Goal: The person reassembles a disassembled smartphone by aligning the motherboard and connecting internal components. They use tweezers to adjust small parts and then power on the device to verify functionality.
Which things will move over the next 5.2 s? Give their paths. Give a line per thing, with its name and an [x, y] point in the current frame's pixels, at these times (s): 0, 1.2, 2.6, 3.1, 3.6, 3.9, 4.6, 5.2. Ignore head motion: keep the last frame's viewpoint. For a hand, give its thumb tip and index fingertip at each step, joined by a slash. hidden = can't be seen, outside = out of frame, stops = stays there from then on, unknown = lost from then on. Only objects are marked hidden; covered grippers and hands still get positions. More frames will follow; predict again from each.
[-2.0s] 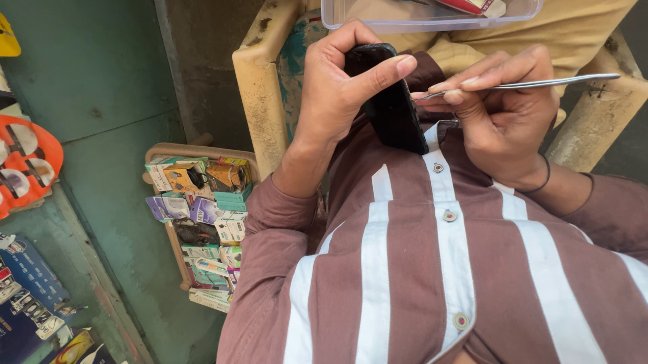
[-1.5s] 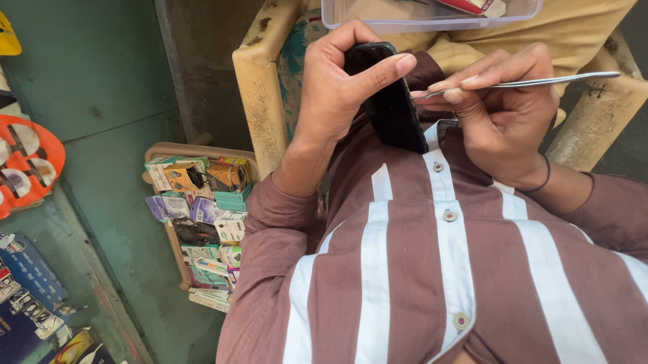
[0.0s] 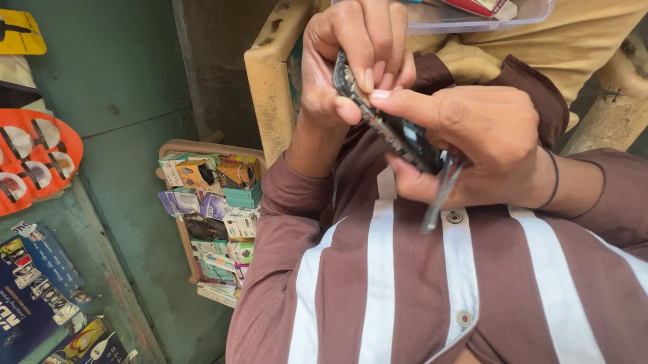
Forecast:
black smartphone: [385, 123] [425, 94] stops
metal tweezers: [443, 189] [573, 65] [579, 61] [559, 93] [557, 91] [558, 91] stops
left hand: [349, 115]/[360, 79] [431, 75]/[414, 62] [433, 70]/[413, 59] [435, 70]/[415, 59] stops
right hand: [394, 152]/[385, 93] [546, 60]/[533, 61] [518, 80]/[528, 64] [494, 84]/[538, 78] [504, 79]/[537, 78] [501, 75]/[535, 77] [500, 82]/[537, 81] [499, 82]/[540, 82]

